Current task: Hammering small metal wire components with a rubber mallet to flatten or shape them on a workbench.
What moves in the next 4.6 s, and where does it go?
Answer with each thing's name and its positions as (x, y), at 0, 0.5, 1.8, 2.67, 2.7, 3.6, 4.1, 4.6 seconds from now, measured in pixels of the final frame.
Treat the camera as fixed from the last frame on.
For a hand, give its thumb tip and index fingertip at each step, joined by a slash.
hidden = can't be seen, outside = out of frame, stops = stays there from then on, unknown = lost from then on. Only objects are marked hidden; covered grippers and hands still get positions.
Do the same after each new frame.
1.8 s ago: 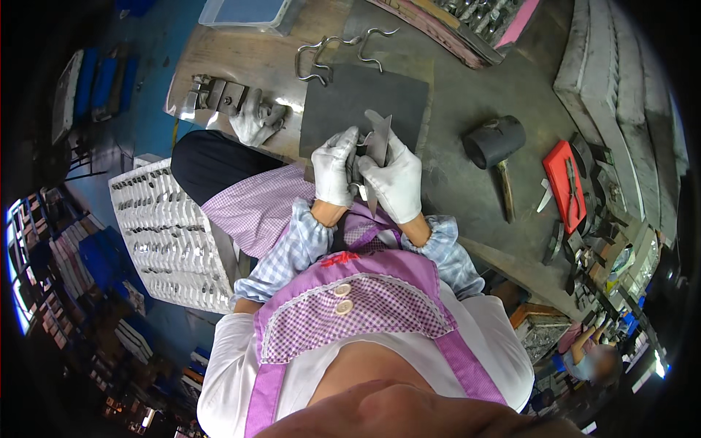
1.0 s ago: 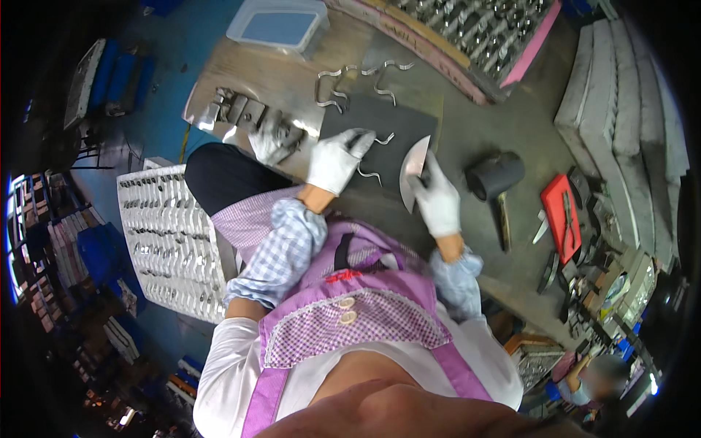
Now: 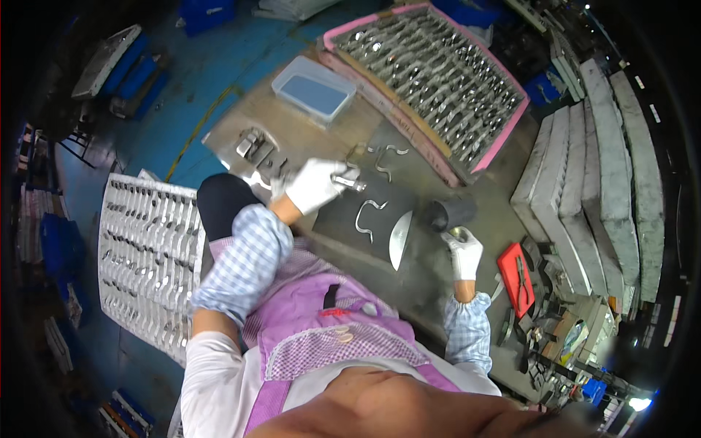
black rubber mallet: (453, 218) (472, 231) (474, 233) (454, 217) (462, 219) (467, 230) stops
half-moon metal gauge plate: (399, 239) (399, 239) (399, 239) (399, 239) (399, 239) (380, 237) (404, 244) (404, 244)
bent metal handle: (347, 181) (350, 189) (359, 173) (378, 179) (377, 181) (361, 247) (359, 213) (359, 213)
left hand: (347, 190)/(339, 186) (352, 195)/(340, 199) (368, 170)/(357, 170) (375, 186)/(373, 177) (377, 188)/(376, 181) (361, 219)/(364, 223) (348, 148)/(353, 144) (349, 155)/(339, 146)
right hand: (451, 238)/(455, 237) (467, 244)/(472, 240) (454, 254)/(468, 238) (455, 242)/(462, 239) (458, 242)/(467, 237) (368, 241)/(378, 213) (468, 248)/(480, 246) (456, 231)/(449, 236)

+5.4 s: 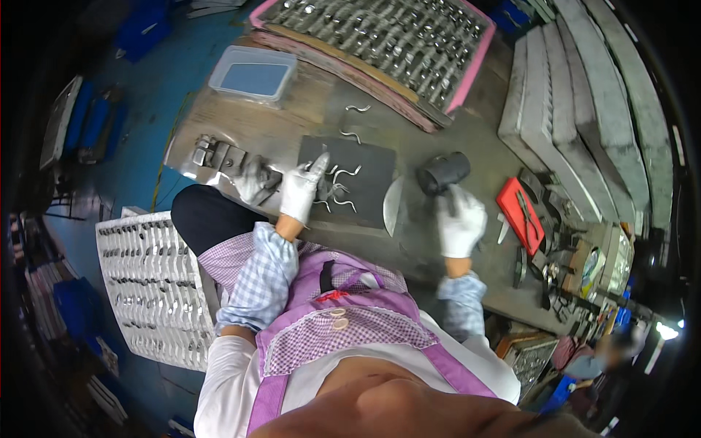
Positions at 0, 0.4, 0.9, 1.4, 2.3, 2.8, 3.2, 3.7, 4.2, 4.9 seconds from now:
black rubber mallet: (444, 178) (445, 186) (445, 186) (445, 186) (440, 169) (510, 108) (447, 167) (455, 179) stops
half-moon metal gauge plate: (392, 206) (390, 191) (369, 199) (387, 193) (393, 199) (393, 199) (393, 199) (380, 197) (363, 207) (393, 200)
bent metal handle: (325, 173) (365, 202) (356, 217) (367, 191) stops
bent metal handle: (343, 120) (343, 120) (343, 120) (343, 120) (312, 124) (319, 151) (323, 151) (364, 204) (347, 220) (345, 137)
left hand: (326, 160)/(328, 179) (354, 184)/(369, 193) (345, 192)/(351, 199) (368, 175)/(355, 175) (308, 131)/(300, 127) (317, 149)/(311, 153) (322, 157)/(318, 160) (354, 185)/(366, 190) (341, 194)/(344, 198) (344, 149)/(337, 139)
right hand: (435, 200)/(450, 185) (378, 205)/(410, 177) (363, 209)/(374, 175) (376, 200)/(396, 175) (435, 189)/(444, 182) (421, 165)/(431, 136) (454, 190)/(460, 178) (375, 208)/(388, 181) (352, 213)/(358, 178) (443, 187)/(440, 188)

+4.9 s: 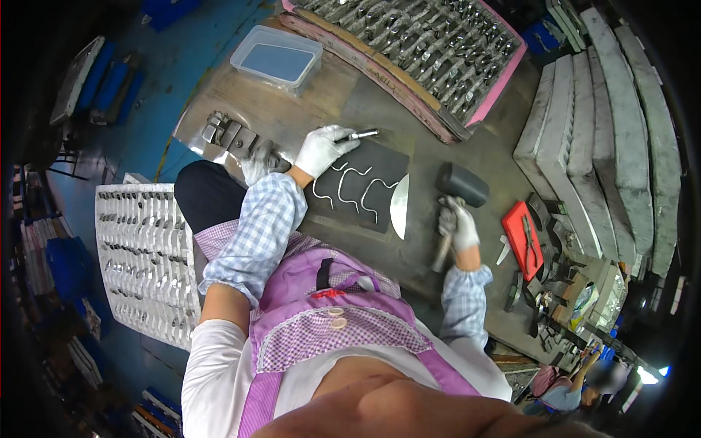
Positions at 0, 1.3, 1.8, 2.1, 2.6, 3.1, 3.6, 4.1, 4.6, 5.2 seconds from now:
black rubber mallet: (461, 191) (458, 195) (458, 195) (458, 195) (458, 195) (432, 127) (461, 198) stops
half-moon metal gauge plate: (399, 206) (384, 204) (370, 207) (364, 202) (392, 211) (392, 211) (392, 211) (382, 199) (366, 208) (414, 206)
bent metal handle: (360, 135) (370, 205) (353, 220) (347, 217) (374, 142) (372, 139) (378, 182) (361, 215) (348, 218) hidden
left hand: (357, 147)/(352, 136) (361, 183)/(372, 195) (344, 188)/(350, 198) (341, 189)/(346, 193) (370, 145)/(364, 135) (360, 145)/(356, 133) (368, 164)/(380, 184) (352, 184)/(359, 196) (341, 185)/(345, 191) (321, 184)/(320, 172)
right hand: (451, 200)/(448, 200) (380, 214)/(395, 188) (357, 215)/(365, 180) (357, 213)/(361, 183) (452, 211)/(471, 206) (416, 158)/(415, 160) (413, 209)/(432, 194) (376, 200)/(394, 173) (364, 209)/(374, 177) (370, 217)/(364, 203)

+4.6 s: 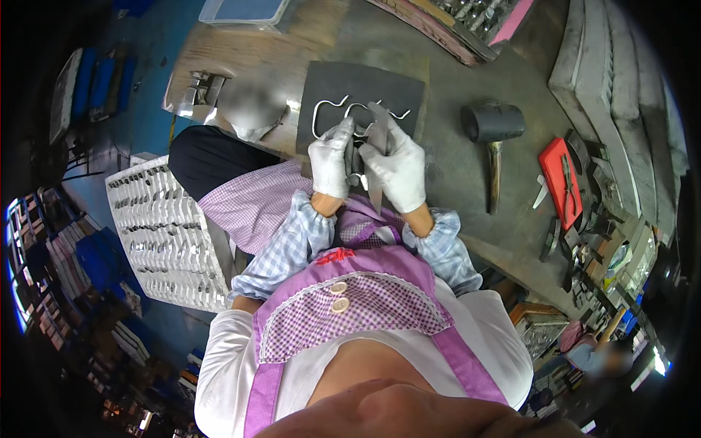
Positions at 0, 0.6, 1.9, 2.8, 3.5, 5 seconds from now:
half-moon metal gauge plate: (377, 145) (436, 138) hidden hidden hidden hidden
bent metal handle: (315, 118) hidden (170, 302) (170, 292) (174, 275) (171, 288)
bent metal handle: (348, 113) hidden (190, 265) (175, 283) (178, 269) (176, 279)
bent metal handle: (386, 115) (386, 115) (217, 225) (181, 275) (182, 263) (181, 271)
bent metal handle: (356, 158) hidden (202, 246) (179, 277) (181, 264) (179, 273)
left hand: (345, 121)/(353, 127) (324, 122)/(322, 109) (193, 239)/(199, 225) (176, 273)/(175, 276) (176, 266)/(175, 272) (184, 281)/(180, 273)
right hand: (375, 146)/(384, 108) (386, 154)/(377, 138) (203, 242)/(199, 246) (218, 222)/(197, 231) (244, 207)/(225, 212) (249, 199)/(227, 205)

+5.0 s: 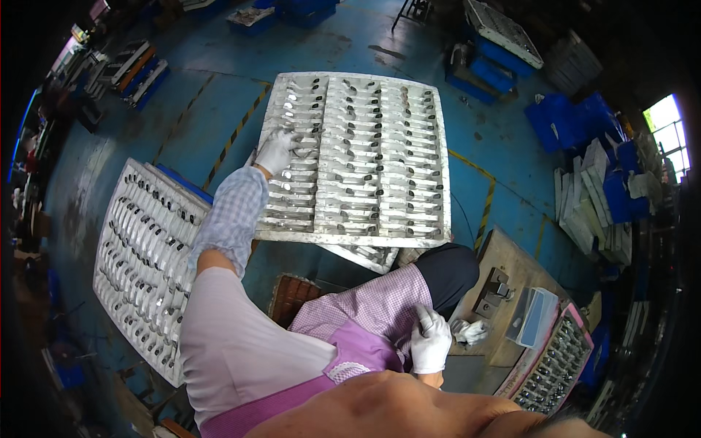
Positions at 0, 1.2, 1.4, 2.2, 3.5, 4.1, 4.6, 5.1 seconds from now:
bunch of bent metal handles: hidden hidden hidden (290, 110) (485, 372) stops
left hand: (289, 148)/(300, 146) (310, 135)/(314, 126) (313, 130)/(320, 119) (313, 109)/(309, 105) (467, 347)/(488, 341) (319, 113)/(318, 105) (316, 91)/(307, 77) (310, 80)/(308, 72)
right hand: (417, 326)/(417, 307) (412, 317)/(408, 298) (421, 325)/(418, 305) (413, 346)/(416, 332) (422, 402)/(432, 407) (452, 358)/(461, 354) (457, 360)/(464, 357) (449, 363)/(457, 358)

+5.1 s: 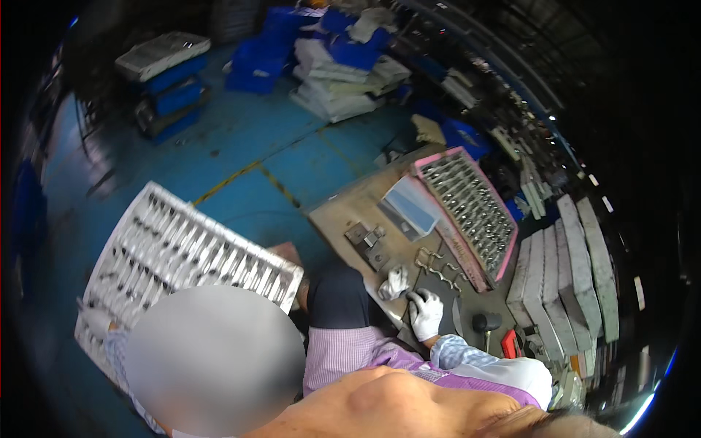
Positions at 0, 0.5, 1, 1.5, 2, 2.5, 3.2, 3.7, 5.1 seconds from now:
black rubber mallet: (486, 325) (486, 325) (486, 325) (486, 325) (473, 329) (471, 337) (491, 339) (498, 336) (548, 295)
half-moon metal gauge plate: hidden (458, 316) (458, 316) (458, 316) (458, 316) (458, 316) (458, 316) (448, 331) (487, 320)
bent metal handle: (88, 310) (84, 323) (224, 274) (415, 300) (407, 305) (412, 298) (416, 314) (428, 327) (422, 322)
bent metal handle: (88, 310) (85, 324) (253, 280) (454, 291) (444, 292) (445, 290) (445, 290) (445, 290) (436, 303)
bent metal handle: (88, 310) (85, 323) (233, 276) (434, 289) (421, 289) (412, 288) stops
left hand: (87, 301)/(80, 296) (72, 309)/(69, 312) (228, 255)/(229, 246) (423, 320)/(434, 314) (420, 305)/(412, 295) (428, 300)/(420, 305) (430, 312)/(418, 314) (439, 311)/(441, 319) (418, 304)/(412, 304)
right hand: (414, 305)/(412, 297) (409, 305)/(409, 297) (406, 309)/(407, 300) (478, 335)/(480, 328) (468, 340)/(480, 336) (465, 347)/(461, 348) (491, 343)/(495, 342) (445, 331)/(453, 313) (506, 316)/(500, 309)

